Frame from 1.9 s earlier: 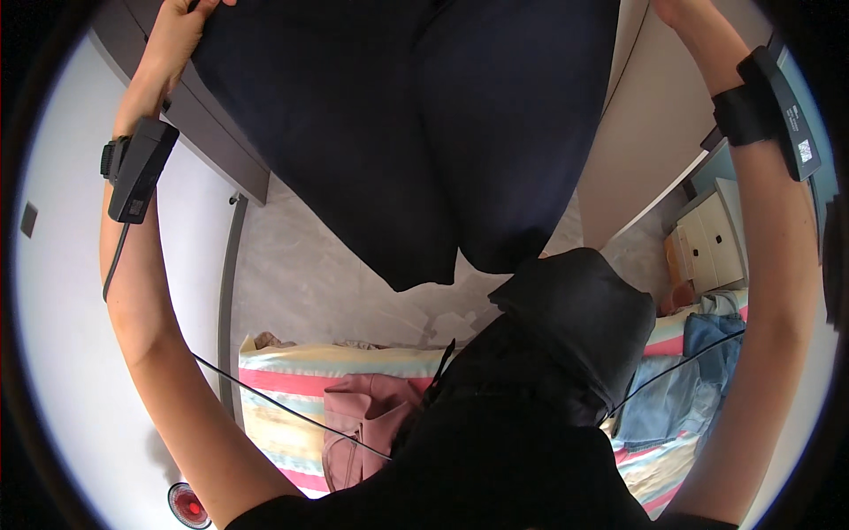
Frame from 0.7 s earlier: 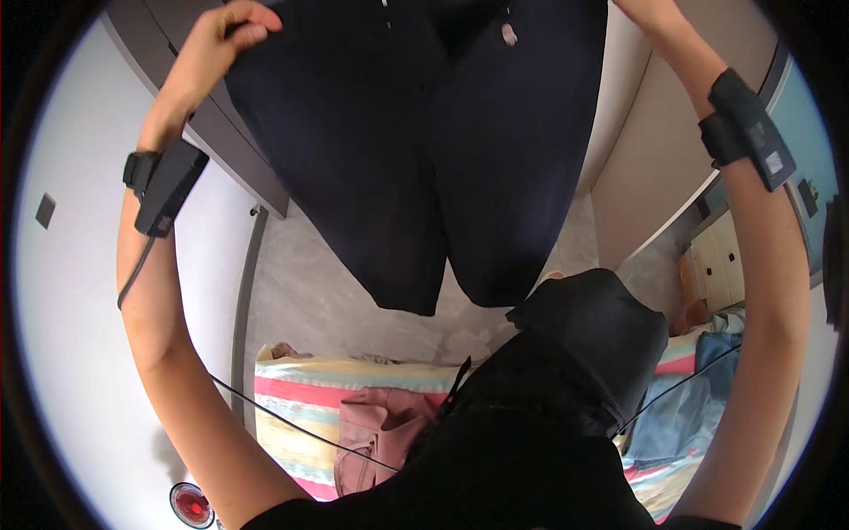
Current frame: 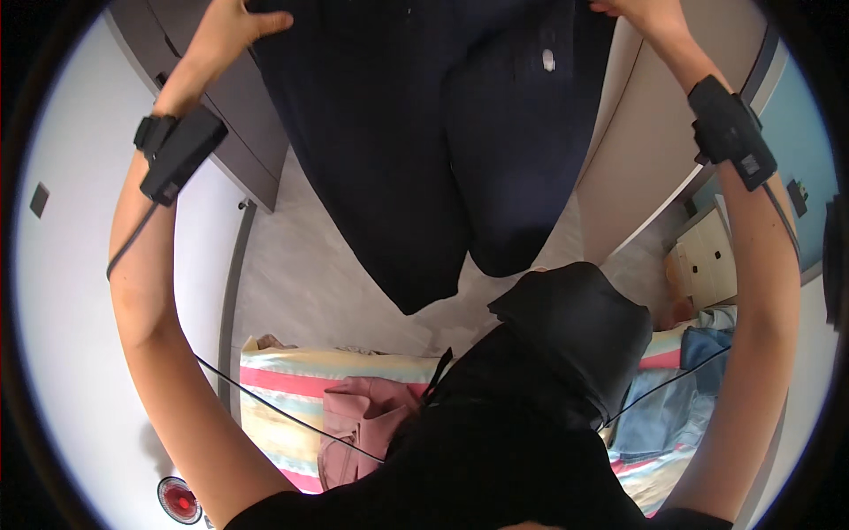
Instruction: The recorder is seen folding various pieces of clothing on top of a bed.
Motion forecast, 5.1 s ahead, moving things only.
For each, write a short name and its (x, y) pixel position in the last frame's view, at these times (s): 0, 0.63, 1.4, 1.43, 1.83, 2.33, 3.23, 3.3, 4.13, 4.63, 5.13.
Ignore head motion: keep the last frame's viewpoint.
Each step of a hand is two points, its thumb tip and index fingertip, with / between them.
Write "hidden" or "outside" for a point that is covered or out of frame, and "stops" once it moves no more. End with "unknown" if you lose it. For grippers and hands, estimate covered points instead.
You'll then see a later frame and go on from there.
dark navy trousers: (438, 126) (427, 129) (430, 132) (432, 131) (435, 132) (429, 132) (444, 149) (441, 152) (424, 137) (423, 146) (412, 147)
left hand: (289, 11)/outside outside (271, 6)/outside (271, 5)/outside (277, 5)/outside (261, 16)/(263, 2) (302, 57)/(308, 57) (292, 52)/(303, 49) (258, 25)/(270, 19) (285, 19)/(294, 13) (272, 30)/(282, 24)
right hand: outside outside outside outside outside outside/(606, 4) (541, 32)/(560, 44) (535, 25)/(556, 40) outside/(534, 5) outside/(536, 3) (505, 27)/(537, 21)

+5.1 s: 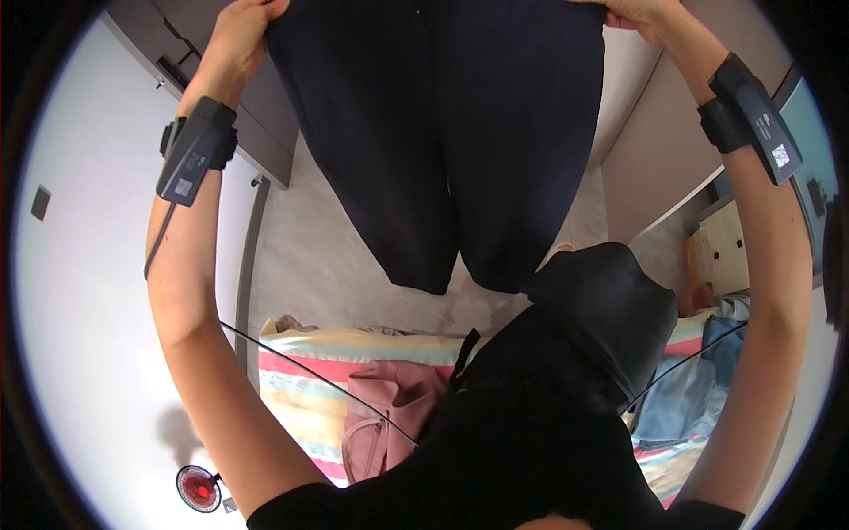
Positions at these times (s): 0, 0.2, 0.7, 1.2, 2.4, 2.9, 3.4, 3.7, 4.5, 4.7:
dark navy trousers: (440, 119) (446, 115) (475, 108) (490, 117) (494, 122) (521, 129) (549, 175) (576, 153) (556, 180) (568, 162)
left hand: outside outside outside outside outside outside (603, 62)/(596, 35) (587, 43)/(579, 17) (594, 66)/(594, 53) (554, 120)/(539, 100)
right hand: outside (560, 4)/outside (586, 1)/outside outside/(610, 1) (613, 13)/(618, 15) outside/(556, 12) (578, 33)/(566, 35) (596, 18)/(587, 29) (576, 76)/(570, 60) (591, 48)/(591, 35)

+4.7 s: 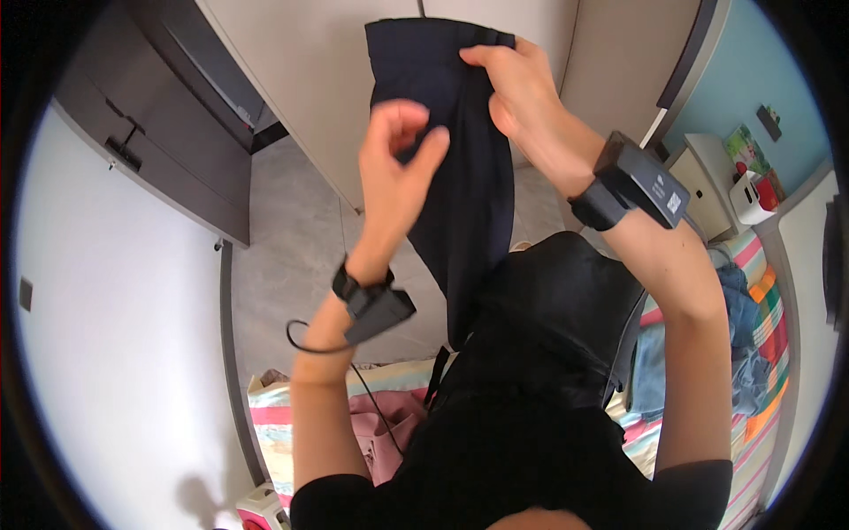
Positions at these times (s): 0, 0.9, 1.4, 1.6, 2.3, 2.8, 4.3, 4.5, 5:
dark navy trousers: (467, 172) (443, 115) (469, 129) (470, 137) (631, 148) (616, 332) (617, 280) (595, 307) (573, 336)
left hand: (441, 136)/(423, 121) (437, 247)/(447, 244) (448, 263)/(456, 258) (424, 271)/(452, 270) (411, 203)/(413, 206) (528, 314)/(522, 307) (474, 166)/(471, 155) (458, 232)/(455, 221) (464, 263)/(466, 264)
right hand: (461, 53)/(462, 39) outside outside outside unknown

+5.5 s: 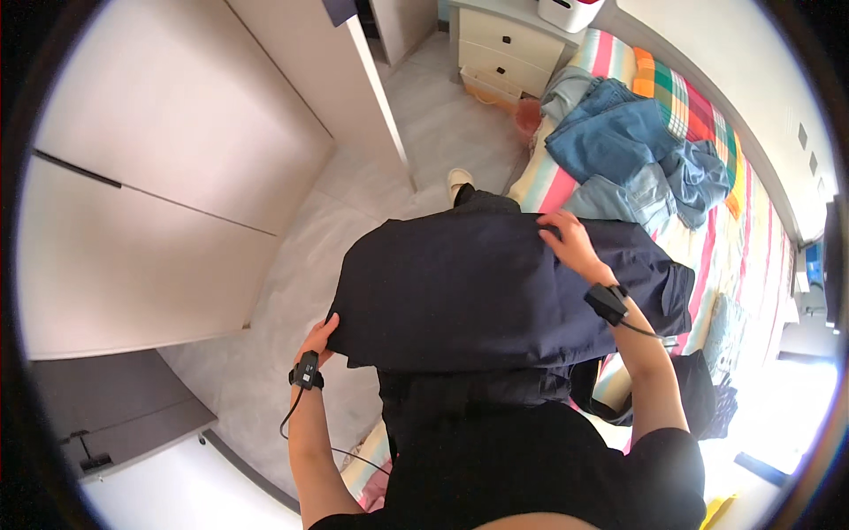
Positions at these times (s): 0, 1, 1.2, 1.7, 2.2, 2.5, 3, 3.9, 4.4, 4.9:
dark navy trousers: (497, 289) (486, 285) (492, 287) (486, 284) (475, 278) stops
left hand: (339, 316)/(344, 315) (321, 279)/(324, 274) (326, 276)/(329, 274) (320, 267)/(324, 264) (324, 276)/(325, 272) (324, 276)/(326, 272) (331, 300)/(335, 303) (324, 321)/(332, 314) (326, 324)/(333, 316) (330, 328)/(333, 321)
right hand: (546, 231)/(547, 221) (557, 211)/(567, 214) (553, 218)/(558, 216) (510, 279)/(518, 292) (487, 285)/(503, 302) (488, 280)/(503, 299) stops

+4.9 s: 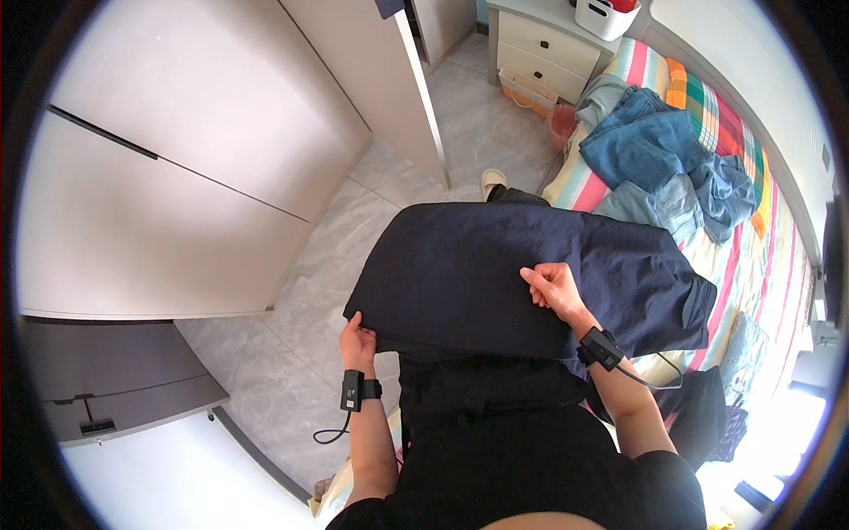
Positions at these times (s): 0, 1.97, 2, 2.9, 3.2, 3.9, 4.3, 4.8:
dark navy trousers: (507, 278) (559, 286) (552, 286) (541, 283) (564, 289) (562, 281) (585, 278) (589, 271)
left hand: (356, 313)/(359, 306) (325, 288)/(341, 280) (314, 286)/(331, 276) unknown
right hand: (524, 269)/(533, 292) (716, 324)/(710, 317) (719, 318)/(714, 312) (733, 327)/(729, 323) (744, 329)/(742, 328) (771, 305)/(771, 306) (786, 305)/(786, 304) (787, 308)/(788, 307)

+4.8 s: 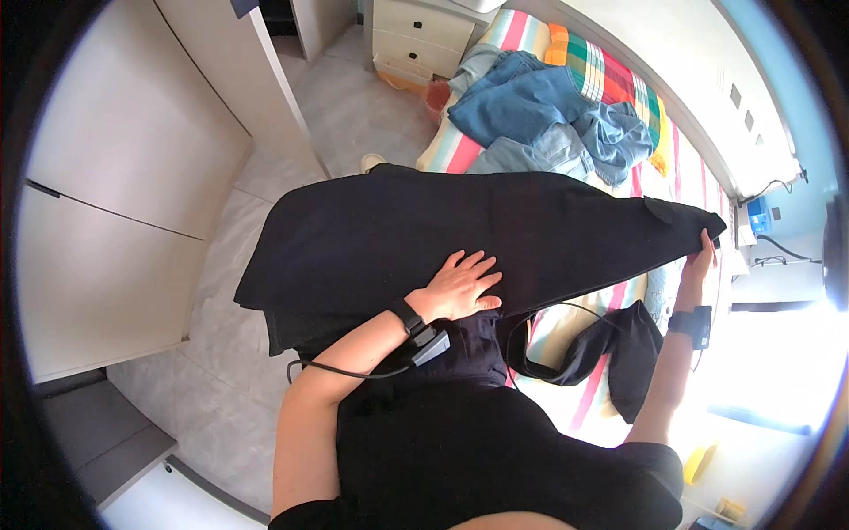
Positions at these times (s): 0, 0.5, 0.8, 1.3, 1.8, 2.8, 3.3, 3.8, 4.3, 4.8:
dark navy trousers: (471, 232) (496, 245) (503, 250) (476, 258) (467, 272) (456, 266) (403, 263) (476, 247) (512, 239) (514, 235)
left hand: (498, 307)/(498, 273) (479, 245)/(480, 193) (493, 244)/(491, 210) (461, 209)/(460, 181) (473, 202)/(477, 187) (459, 224)/(466, 198) (259, 293)/(243, 288) (408, 280)/(410, 259) (489, 215)/(489, 183) (495, 225)/(483, 210)
right hand: (703, 229)/(703, 229) (722, 242)/(720, 237) (721, 234)/(718, 227) (671, 280)/(667, 275) (615, 296)/(604, 290) (610, 293)/(599, 287) (643, 274)/(637, 280) (718, 209)/(715, 207) (764, 207)/(753, 194) (746, 191)/(734, 172)

